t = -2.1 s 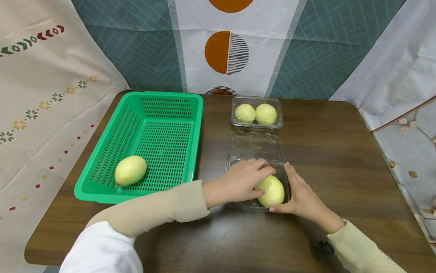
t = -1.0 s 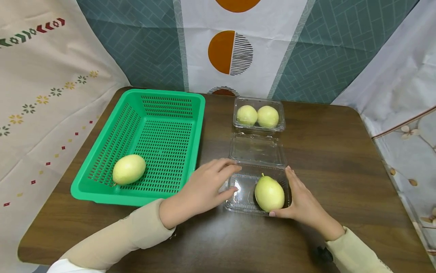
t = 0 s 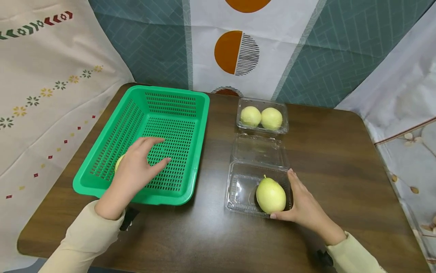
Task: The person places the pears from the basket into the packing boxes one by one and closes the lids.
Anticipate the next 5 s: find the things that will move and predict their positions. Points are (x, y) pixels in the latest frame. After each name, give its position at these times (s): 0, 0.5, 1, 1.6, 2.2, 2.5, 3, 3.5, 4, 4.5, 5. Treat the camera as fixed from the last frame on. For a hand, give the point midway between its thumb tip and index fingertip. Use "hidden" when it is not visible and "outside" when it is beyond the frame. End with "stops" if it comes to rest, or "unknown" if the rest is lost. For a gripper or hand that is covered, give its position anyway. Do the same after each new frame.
pale yellow pear: (124, 165) (124, 165) (131, 164) (133, 162) (134, 164) (134, 163) (135, 159) (136, 154) (136, 153) (141, 153) (153, 156)
left hand: (162, 150) (135, 150) (133, 155) (135, 164) (137, 165) (136, 164) (137, 160) (136, 155) (136, 152) (141, 150) (152, 154)

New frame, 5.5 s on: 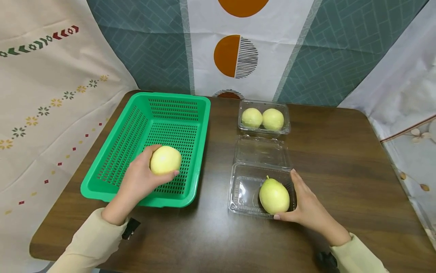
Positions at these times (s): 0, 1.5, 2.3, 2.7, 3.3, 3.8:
pale yellow pear: (166, 162) (214, 169) (236, 177) (243, 181) (247, 186) (250, 188)
left hand: (166, 160) (216, 169) (237, 177) (244, 181) (248, 187) (250, 190)

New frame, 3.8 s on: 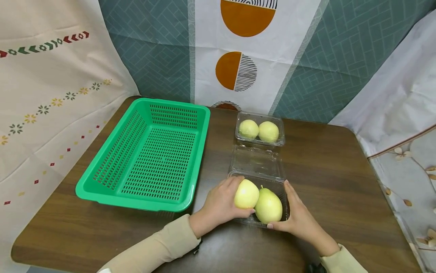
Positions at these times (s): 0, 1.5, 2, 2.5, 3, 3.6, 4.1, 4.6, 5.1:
left hand: (246, 196) (248, 196) (248, 196) (248, 197) (238, 182) (226, 164) (227, 164) (228, 167) (228, 169)
right hand: (274, 202) (274, 203) (274, 203) (274, 203) (284, 189) (294, 178) (290, 174) stops

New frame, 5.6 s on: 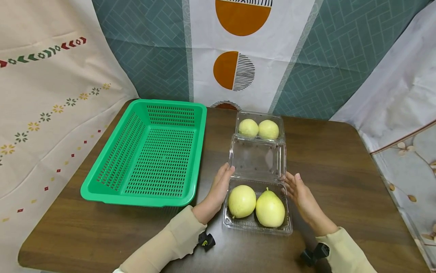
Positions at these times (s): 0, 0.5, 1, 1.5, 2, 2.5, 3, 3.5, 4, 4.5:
clear plastic clamshell box: (258, 202) (257, 198) (258, 196) (258, 196) (258, 197) (258, 201) (259, 198) (257, 194) stops
right hand: (290, 173) (291, 168) (292, 168) (295, 171) (294, 175) (299, 176) (294, 176) (293, 179) (289, 179) (288, 181)

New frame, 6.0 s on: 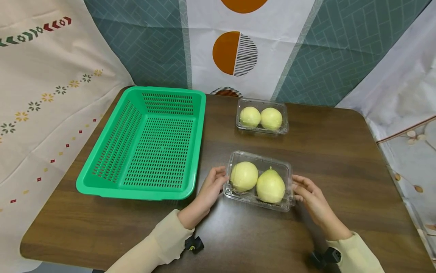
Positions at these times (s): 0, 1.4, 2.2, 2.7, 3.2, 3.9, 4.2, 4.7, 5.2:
left hand: (225, 173) (226, 195) (230, 197) (230, 195) (231, 193) (229, 190) (228, 188) (229, 184) (233, 187)
right hand: (291, 181) (285, 202) (284, 204) (285, 202) (285, 202) (283, 201) (283, 199) (288, 192) (291, 182)

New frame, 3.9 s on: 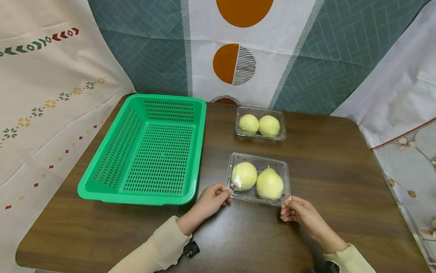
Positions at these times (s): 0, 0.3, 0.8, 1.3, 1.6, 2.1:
left hand: (228, 195) (228, 193) (229, 189) (233, 191) (232, 180) (242, 165)
right hand: (282, 206) (282, 204) (286, 197) (289, 187) (285, 182) (283, 170)

